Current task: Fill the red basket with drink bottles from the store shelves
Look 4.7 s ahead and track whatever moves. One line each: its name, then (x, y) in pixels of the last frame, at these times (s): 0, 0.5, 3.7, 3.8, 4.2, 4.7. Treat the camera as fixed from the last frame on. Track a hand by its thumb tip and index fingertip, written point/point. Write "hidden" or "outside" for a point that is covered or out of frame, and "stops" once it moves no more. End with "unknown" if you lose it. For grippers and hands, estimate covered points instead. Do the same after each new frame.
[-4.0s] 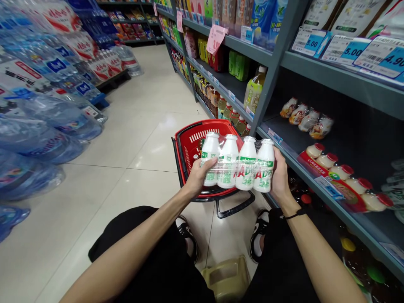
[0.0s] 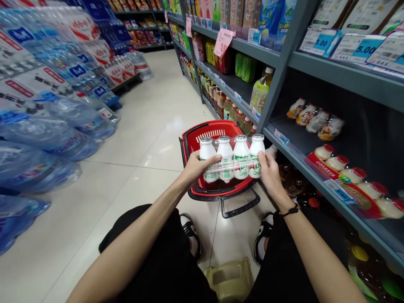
four-pack of white AD milk bottles: (232, 159) (228, 160) (217, 160) stops
four-pack of white AD milk bottles: hidden hidden (219, 208) (229, 176) (225, 152) (239, 166)
right hand: (259, 152)/(254, 157) (244, 155)/(246, 150) (240, 213)/(236, 176) (246, 179)/(253, 137) (252, 154)/(247, 147) (258, 176)/(263, 163)

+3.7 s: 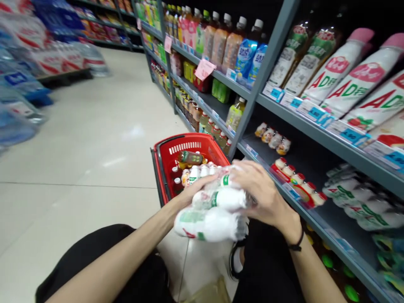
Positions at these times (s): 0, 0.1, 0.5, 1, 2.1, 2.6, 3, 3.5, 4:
four-pack of white AD milk bottles: (215, 206) (218, 182) (210, 163) (222, 175) (225, 172) (227, 171) (229, 173) (227, 171) (220, 163)
right hand: (230, 209)/(228, 179) (231, 183)/(236, 151) (233, 165)/(228, 160) (239, 183)/(242, 172) (244, 167)/(248, 161) (237, 163)/(242, 156) (240, 165)/(246, 156) (242, 165)/(244, 160) (238, 165)/(235, 166)

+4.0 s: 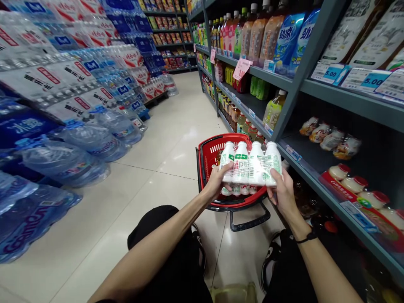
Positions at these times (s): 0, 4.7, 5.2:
four-pack of white AD milk bottles: (251, 164) (240, 153) (240, 153)
right hand: (271, 168)/(268, 169) outside outside

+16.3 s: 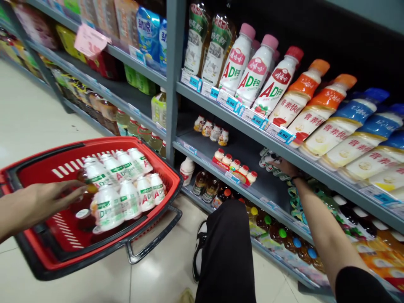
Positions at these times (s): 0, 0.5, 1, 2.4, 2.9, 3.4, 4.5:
four-pack of white AD milk bottles: hidden hidden (286, 192) (119, 180) (146, 201) (157, 204) (159, 204)

